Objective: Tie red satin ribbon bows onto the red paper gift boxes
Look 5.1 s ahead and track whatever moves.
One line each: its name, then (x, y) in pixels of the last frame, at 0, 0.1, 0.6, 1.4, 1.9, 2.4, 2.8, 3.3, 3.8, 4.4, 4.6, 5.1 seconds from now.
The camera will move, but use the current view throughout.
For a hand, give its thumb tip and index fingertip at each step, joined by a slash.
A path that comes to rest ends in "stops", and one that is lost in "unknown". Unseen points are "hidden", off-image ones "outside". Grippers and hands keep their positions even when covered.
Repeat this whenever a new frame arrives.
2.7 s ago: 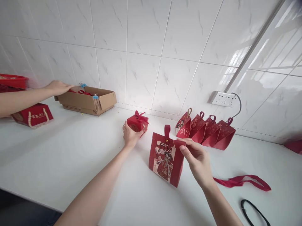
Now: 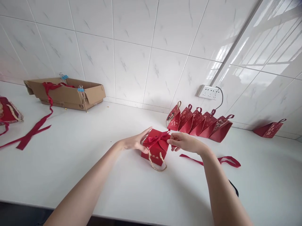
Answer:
red gift box with rope handles: (155, 148) (155, 148) (157, 151) (169, 136) (161, 143) (158, 150) (158, 152) stops
red satin ribbon: (158, 138) (159, 138) (163, 137) (167, 125) (163, 135) (161, 143) (161, 143) (159, 144) (164, 144) stops
left hand: (150, 150)/(156, 128) (154, 142)/(155, 124) (161, 139)/(155, 143) (133, 116)/(129, 122) (144, 121)/(145, 127) (158, 140)/(159, 132) (159, 140)/(161, 136) (158, 140)/(160, 139) (161, 142)/(162, 138) (158, 142)/(159, 144) stops
right hand: (166, 141)/(173, 146) (167, 140)/(171, 146) (172, 136)/(174, 142) (207, 127)/(211, 133) (203, 121)/(192, 132) (164, 152)/(157, 138) (165, 141)/(164, 144) (162, 143)/(161, 146) (164, 137)/(159, 137) (168, 141)/(166, 141) (164, 143)/(162, 144) (165, 139)/(164, 144)

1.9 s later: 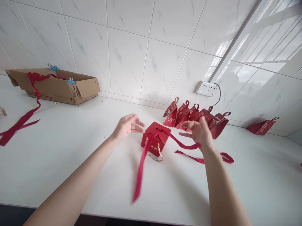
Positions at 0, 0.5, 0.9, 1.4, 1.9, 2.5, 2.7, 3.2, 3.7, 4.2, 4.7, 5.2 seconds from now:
red gift box with rope handles: (156, 140) (152, 147) (153, 149) stops
red satin ribbon: (158, 132) (156, 139) (156, 140) (154, 140) (158, 141) (157, 140) (156, 140) (157, 140) (158, 137) (159, 136) (157, 141) (167, 131)
left hand: (138, 116)/(140, 123) (153, 136)/(154, 128) (154, 137)/(156, 133) (153, 136)/(155, 135) (156, 139)/(157, 135) (153, 139)/(154, 140) (153, 139)/(154, 141) (154, 138)/(154, 140) (153, 135)/(153, 138) (152, 136)/(151, 139) (155, 137)/(155, 139) (154, 134)/(155, 136)
right hand: (200, 117)/(188, 129) (159, 149)/(152, 134) (160, 138)/(159, 141) (157, 140)/(155, 143) (159, 134)/(154, 133) (163, 137)/(161, 137) (159, 140)/(157, 141) (160, 135)/(159, 140) (161, 134)/(160, 138) (163, 137)/(162, 139) (157, 135)/(157, 139) (184, 129)/(189, 138)

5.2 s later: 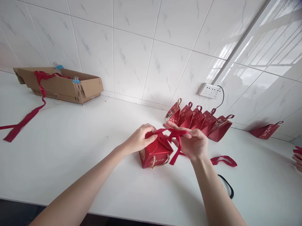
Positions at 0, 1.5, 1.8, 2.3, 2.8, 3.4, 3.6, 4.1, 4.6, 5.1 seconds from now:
red satin ribbon: (171, 132) (170, 124) (175, 112) (176, 112) (173, 125) (169, 130) (166, 135) (160, 136) (160, 135) (158, 136)
left hand: (157, 135)/(158, 137) (169, 92)/(178, 84) (179, 87)/(174, 85) (182, 108)/(175, 114) (170, 96)/(159, 101) (143, 107)/(144, 109) (141, 109)/(137, 111) (139, 113)/(136, 111) (128, 117)/(132, 107) (136, 108)/(137, 110)
right hand: (188, 130)/(193, 140) (190, 86)/(184, 94) (189, 87)/(183, 95) (182, 90)/(182, 95) (207, 84)/(203, 93) (219, 86)/(212, 99) (202, 118)/(199, 130) (168, 140)/(170, 140) (178, 146)/(173, 146) (170, 142)/(164, 138)

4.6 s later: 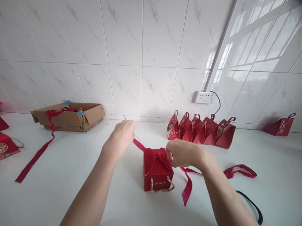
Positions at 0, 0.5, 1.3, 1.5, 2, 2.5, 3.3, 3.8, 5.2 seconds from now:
red satin ribbon: (159, 154) (158, 156) (158, 154) (158, 153) (162, 149) (162, 150) (167, 125) stops
left hand: (126, 140)/(128, 131) (133, 131)/(134, 132) (130, 126)/(131, 128) (135, 123)/(135, 126) (150, 118)/(144, 104) (157, 119)/(155, 116) (169, 131)/(169, 120) (169, 124)/(168, 126) (165, 122)/(165, 126)
right hand: (180, 163)/(175, 164) (171, 160)/(166, 155) (185, 158)/(181, 157) (194, 147)/(186, 145) (193, 131)/(191, 141) (173, 120)/(165, 117) (169, 125)/(167, 127) (165, 124)/(170, 125) (169, 133)/(170, 135)

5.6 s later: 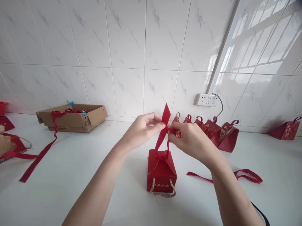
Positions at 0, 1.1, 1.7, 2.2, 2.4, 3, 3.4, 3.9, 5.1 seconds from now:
red satin ribbon: (165, 127) (163, 156) (164, 156) (163, 156) (161, 157) (161, 160) stops
left hand: (165, 123)/(166, 127) (153, 159)/(150, 156) (154, 162)/(149, 163) (151, 155)/(143, 163) (150, 158)/(144, 164) (147, 161)/(138, 165) (146, 161)/(136, 165) (144, 161)/(134, 165) (155, 165)/(145, 166)
right hand: (171, 134)/(176, 140) (171, 159)/(168, 155) (182, 157)/(183, 160) (171, 157)/(179, 167) (174, 157)/(178, 168) (178, 161)/(182, 173) (180, 162)/(184, 171) (180, 163)/(184, 171) (168, 157)/(172, 162)

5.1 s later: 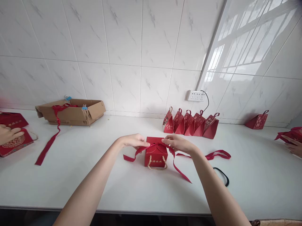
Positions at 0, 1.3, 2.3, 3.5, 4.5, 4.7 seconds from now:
red satin ribbon: (156, 144) (156, 141) (157, 139) (161, 142) stops
left hand: (151, 146)/(143, 149) (151, 145)/(149, 147) (160, 133)/(159, 135) (164, 144)/(162, 148) (162, 140)/(163, 145) (159, 139)/(160, 144)

